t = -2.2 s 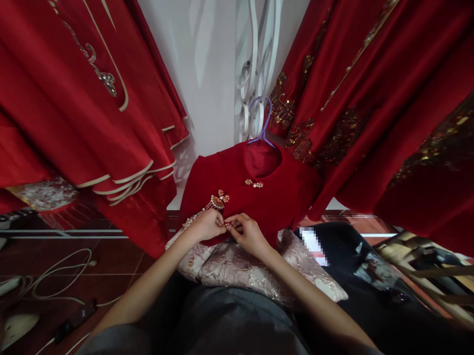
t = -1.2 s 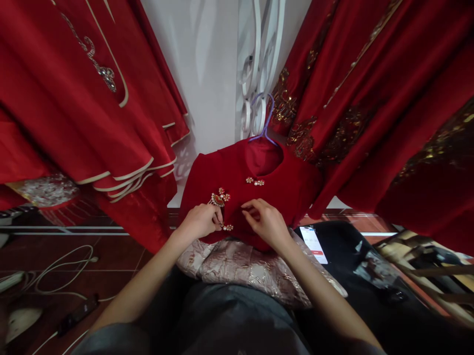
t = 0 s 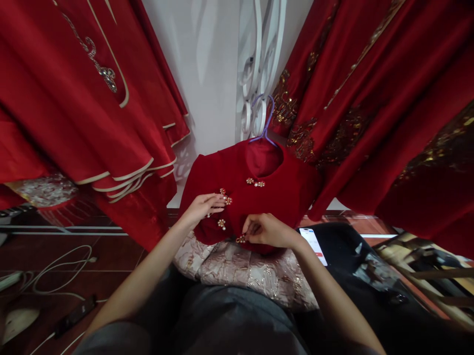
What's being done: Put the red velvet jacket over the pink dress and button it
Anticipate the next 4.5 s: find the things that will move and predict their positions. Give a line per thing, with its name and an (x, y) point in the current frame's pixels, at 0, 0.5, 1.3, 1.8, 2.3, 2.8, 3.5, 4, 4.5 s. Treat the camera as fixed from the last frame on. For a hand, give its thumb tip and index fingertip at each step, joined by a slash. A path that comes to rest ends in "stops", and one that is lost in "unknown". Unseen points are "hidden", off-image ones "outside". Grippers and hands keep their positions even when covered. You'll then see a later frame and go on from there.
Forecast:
red velvet jacket: (248, 198) (249, 197) (256, 199) (258, 201) (258, 199) (261, 161) (207, 196) stops
pink brocade dress: (244, 268) (244, 268) (244, 268) (244, 268) (244, 268) (244, 268) (253, 244) (253, 244) (251, 253)
left hand: (224, 197)/(224, 199) (226, 198)/(227, 199) (250, 188)/(253, 182) (257, 185)/(257, 186) (242, 176)/(248, 163) (195, 153)/(199, 145) (215, 164)/(216, 159) (191, 168)/(191, 172) (204, 193)/(205, 197)
right hand: (248, 239)/(244, 234) (247, 240)/(243, 236) (266, 221)/(259, 217) (277, 207)/(270, 206) (262, 180)/(262, 170) (294, 168)/(307, 162) (317, 174)/(313, 172) (331, 184)/(328, 184) (320, 209)/(316, 210)

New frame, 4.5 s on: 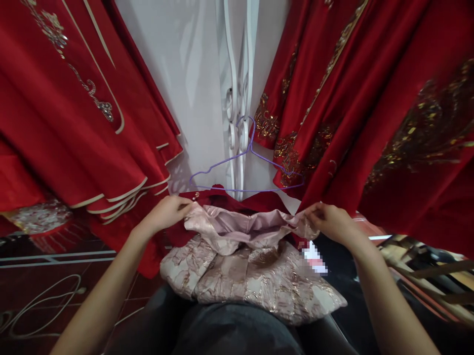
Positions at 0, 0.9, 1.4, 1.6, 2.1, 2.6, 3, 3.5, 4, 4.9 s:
red velvet jacket: (222, 202) (222, 202) (222, 202) (222, 202) (222, 202) (222, 202) (222, 202) (222, 202) (189, 220) (238, 183)
pink brocade dress: (246, 264) (250, 265) (249, 265) (250, 265) (245, 260) (242, 254) (241, 255) (244, 253) (245, 253) (245, 249)
left hand: (197, 207)/(198, 212) (250, 214)/(253, 214) (250, 214)/(254, 214) (252, 212)/(257, 213) (231, 193)/(235, 193) (178, 191)/(177, 190) (177, 186)/(178, 186) (217, 171)/(219, 164) (210, 193)/(207, 190) (218, 159)/(223, 161)
right hand: (308, 214)/(305, 216) (327, 198)/(324, 198) (327, 193)/(325, 193) (314, 179)/(311, 179) (284, 172)/(283, 170) (284, 171)/(284, 171) (284, 171)/(283, 170) (283, 172)/(282, 172) (282, 172)/(281, 173) (269, 169)/(268, 186)

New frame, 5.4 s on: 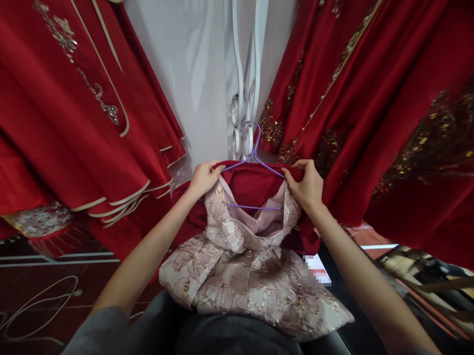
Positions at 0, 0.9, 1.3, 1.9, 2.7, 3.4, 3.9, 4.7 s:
red velvet jacket: (252, 185) (253, 192) (253, 192) (248, 205) (244, 210) (241, 211) (240, 211) (244, 213)
left hand: (222, 165)/(225, 168) (205, 170)/(206, 168) (196, 185)/(193, 179) (232, 204)/(232, 204) (239, 219)/(237, 216) (243, 223)/(245, 218) (246, 221)/(247, 220) (246, 210)/(252, 206)
right hand: (285, 171)/(292, 168) (339, 195)/(328, 186) (322, 210)/(321, 201) (258, 210)/(261, 204) (250, 219)/(249, 212) (251, 218)/(251, 210) (252, 217)/(253, 208) (266, 217)/(265, 202)

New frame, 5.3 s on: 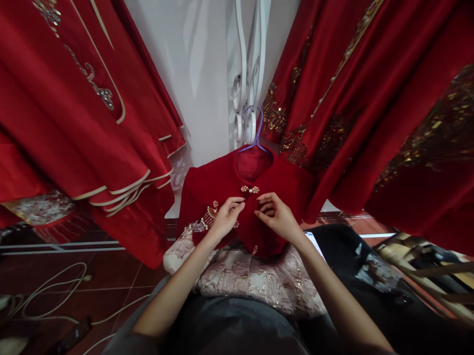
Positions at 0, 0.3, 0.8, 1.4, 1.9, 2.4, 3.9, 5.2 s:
left hand: (244, 202)/(245, 199) (239, 212)/(239, 220) (223, 213)/(225, 213) (218, 212)/(219, 209) (222, 211)/(221, 207) (220, 209)/(221, 207) (211, 243)/(221, 242) (226, 236)/(223, 233)
right hand: (255, 211)/(259, 201) (240, 227)/(245, 220) (240, 224)/(243, 219) (230, 213)/(232, 210) (227, 209)/(227, 206) (229, 209)/(230, 205) (244, 236)/(241, 230) (231, 230)/(228, 227)

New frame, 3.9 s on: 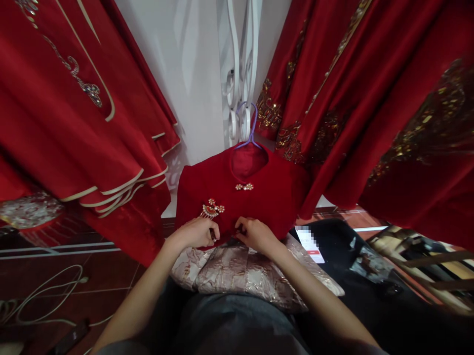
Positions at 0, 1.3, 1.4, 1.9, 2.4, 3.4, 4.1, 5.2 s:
left hand: (207, 241)/(218, 240) (222, 234)/(220, 231) (223, 232)/(219, 231) (216, 232)/(218, 233) (211, 232)/(215, 227) (224, 231)/(221, 231) (220, 231)/(219, 235) (216, 207)/(219, 199)
right hand: (241, 234)/(237, 228) (227, 228)/(224, 226) (227, 227)/(224, 225) (228, 229)/(223, 230) (235, 219)/(232, 219) (234, 235)/(234, 234) (234, 234)/(233, 233) (238, 231)/(236, 229)

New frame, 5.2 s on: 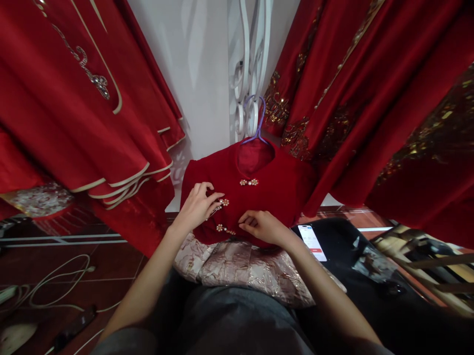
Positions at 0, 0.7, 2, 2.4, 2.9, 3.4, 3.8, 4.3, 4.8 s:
red velvet jacket: (246, 197) (245, 197) (247, 200) (245, 203) (252, 162) (252, 180) stops
pink brocade dress: (244, 267) (244, 267) (244, 267) (244, 267) (244, 267) (251, 239) (251, 240) (251, 243) (257, 251)
left hand: (220, 202)/(223, 195) (228, 197)/(228, 195) (256, 183)/(251, 182) (220, 177)/(228, 153) (189, 150)/(197, 139) (198, 165)/(203, 162) (208, 165)/(211, 164) (193, 188)/(191, 191) (258, 195)/(254, 196)
right hand: (242, 226)/(240, 225) (243, 224)/(242, 223) (260, 208)/(258, 207) (256, 176)/(267, 165) (288, 153)/(303, 147) (301, 161)/(309, 174) (306, 173)/(306, 171) (319, 190)/(318, 191) (306, 180)/(304, 181)

